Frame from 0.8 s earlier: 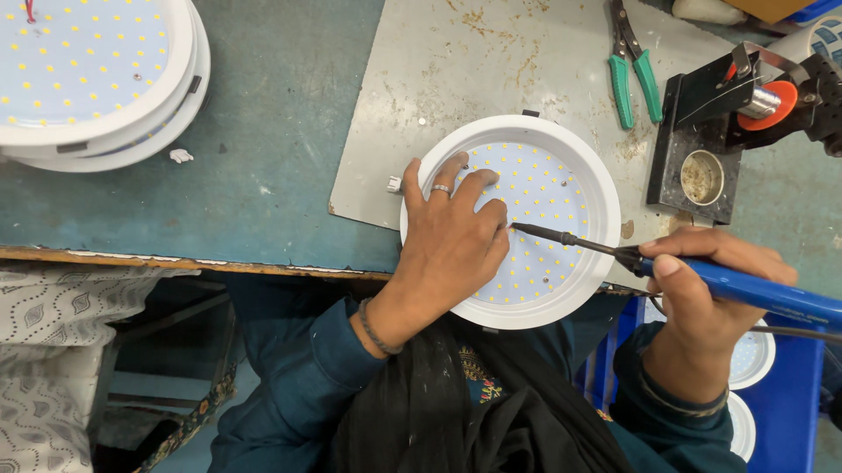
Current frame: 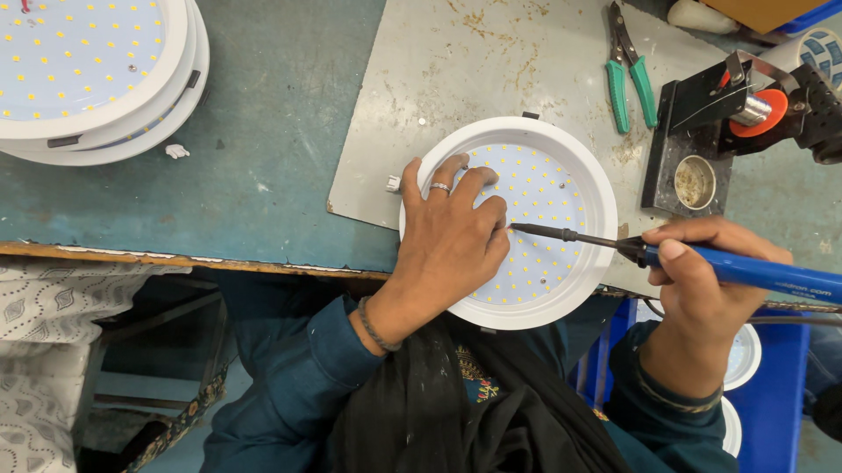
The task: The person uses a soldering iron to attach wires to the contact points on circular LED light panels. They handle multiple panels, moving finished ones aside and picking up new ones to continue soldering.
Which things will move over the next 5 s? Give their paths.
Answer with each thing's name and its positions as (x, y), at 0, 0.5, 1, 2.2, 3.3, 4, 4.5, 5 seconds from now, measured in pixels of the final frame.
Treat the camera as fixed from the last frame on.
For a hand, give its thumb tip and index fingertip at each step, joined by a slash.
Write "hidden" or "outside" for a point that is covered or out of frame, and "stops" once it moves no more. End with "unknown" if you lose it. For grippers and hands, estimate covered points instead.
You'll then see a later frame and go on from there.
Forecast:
blue soldering iron: (691, 260) (704, 268) (803, 288) (727, 202) (687, 274) (704, 269) (733, 242) (739, 266)
round white LED panel: (509, 222) (504, 221) (610, 199) (725, 235) (514, 211) (512, 211) (555, 248) (529, 21)
left hand: (500, 231)/(492, 222) (499, 231)/(492, 223) (497, 235)/(492, 224) (508, 242)/(500, 233) (500, 226)/(498, 214) (498, 224)/(495, 212) (463, 131)/(459, 99) outside
right hand: (672, 244)/(659, 240) (705, 253)/(736, 240) (817, 271)/(784, 263) (737, 180)/(715, 180) (686, 263)/(675, 257) (718, 255)/(726, 247) (773, 286)/(736, 241) (771, 304)/(744, 259)

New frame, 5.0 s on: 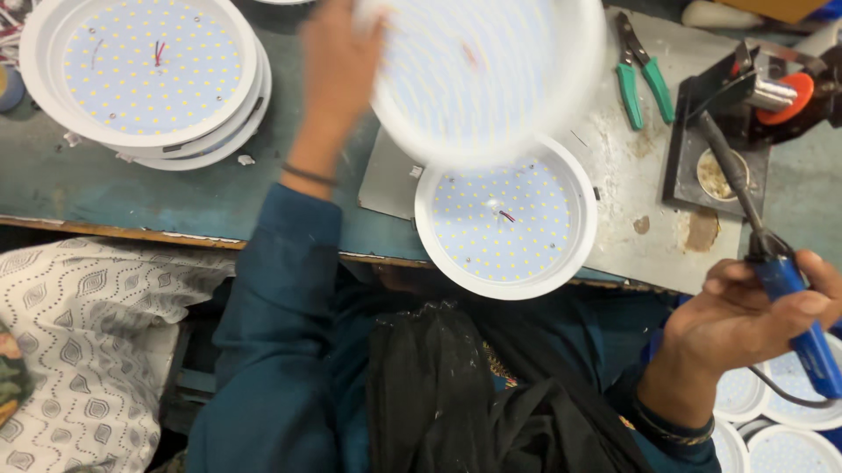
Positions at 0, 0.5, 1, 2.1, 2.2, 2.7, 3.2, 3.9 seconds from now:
blue soldering iron: (779, 273) (593, 249) (579, 246) (579, 244) (577, 244) (579, 246) (580, 245) (616, 261)
round white LED panel: (479, 55) outside outside stops
left hand: (388, 13)/outside outside (493, 245)/(495, 237) (503, 222)/(498, 221) (504, 219)/(495, 218) (496, 238)/(506, 235) (501, 230)/(492, 224) (492, 232)/(488, 232)
right hand: (813, 314)/(791, 268) (561, 263)/(584, 237) (552, 269)/(571, 233) (553, 268)/(569, 235) (553, 268)/(569, 235) (555, 270)/(572, 235) (556, 270)/(571, 237) (587, 270)/(616, 248)

